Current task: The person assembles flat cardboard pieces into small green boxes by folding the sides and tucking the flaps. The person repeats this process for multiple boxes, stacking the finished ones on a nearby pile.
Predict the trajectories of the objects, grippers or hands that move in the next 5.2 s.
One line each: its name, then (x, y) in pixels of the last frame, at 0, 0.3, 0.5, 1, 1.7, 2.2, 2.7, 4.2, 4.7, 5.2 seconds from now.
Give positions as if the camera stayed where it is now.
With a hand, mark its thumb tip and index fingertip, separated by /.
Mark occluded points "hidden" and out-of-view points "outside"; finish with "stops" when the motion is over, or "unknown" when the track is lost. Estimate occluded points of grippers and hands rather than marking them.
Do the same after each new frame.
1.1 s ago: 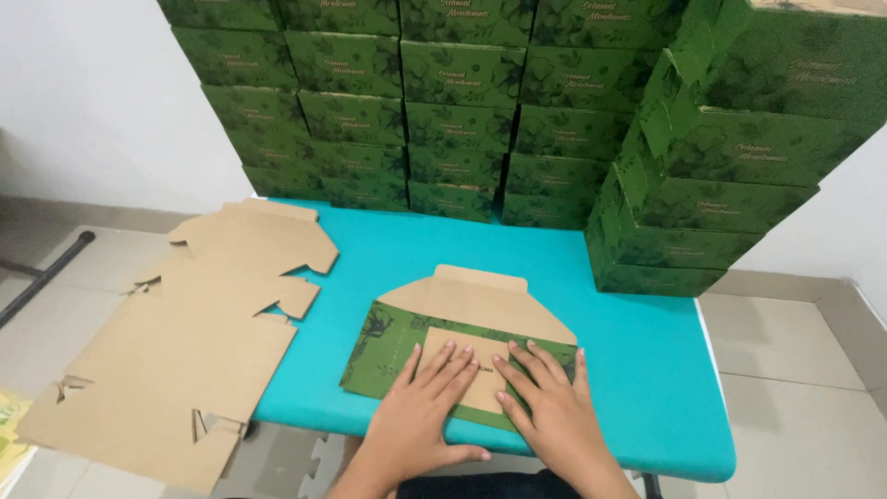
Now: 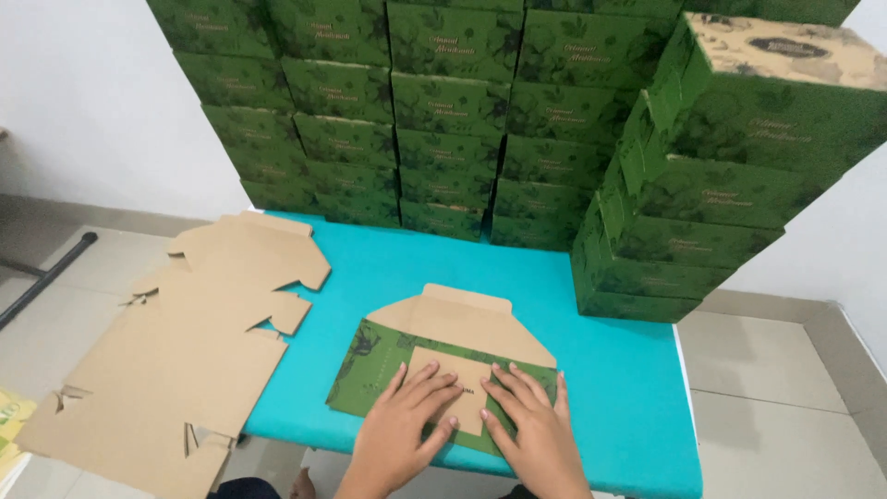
left hand: (458, 415)/(467, 384) (458, 411)/(455, 362) (458, 413)/(454, 362) (455, 413)/(452, 364) (453, 419)/(451, 367) (454, 417)/(452, 368) (454, 419)/(450, 368) (361, 398)/(347, 337) (356, 381)/(337, 336) (384, 385)/(353, 328)
right hand: (480, 410)/(476, 381) (488, 402)/(477, 380) (491, 400)/(476, 377) (487, 404)/(478, 379) (493, 404)/(482, 382) (495, 403)/(482, 382) (494, 404)/(482, 383) (462, 458)/(474, 383) (467, 457)/(453, 425) (471, 437)/(474, 386)

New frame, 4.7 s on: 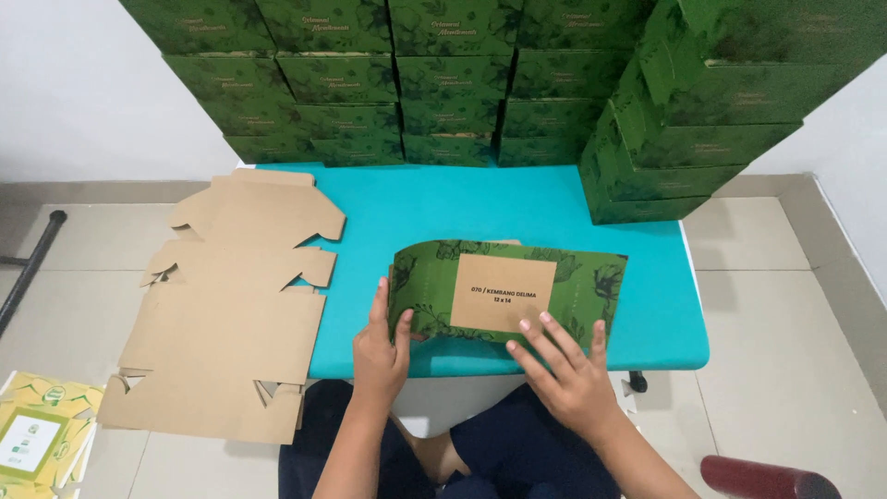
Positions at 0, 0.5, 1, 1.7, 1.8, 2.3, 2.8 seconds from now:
left hand: (407, 320)/(383, 283) (438, 320)/(400, 274) (488, 396)/(471, 332) (495, 404)/(473, 327) (495, 404)/(474, 326) (496, 408)/(473, 331) (488, 403)/(476, 341)
right hand: (524, 367)/(509, 344) (515, 348)/(514, 306) (478, 388)/(476, 338) (534, 381)/(523, 348) (534, 381)/(523, 348) (593, 273)/(592, 259) (592, 285)/(590, 279)

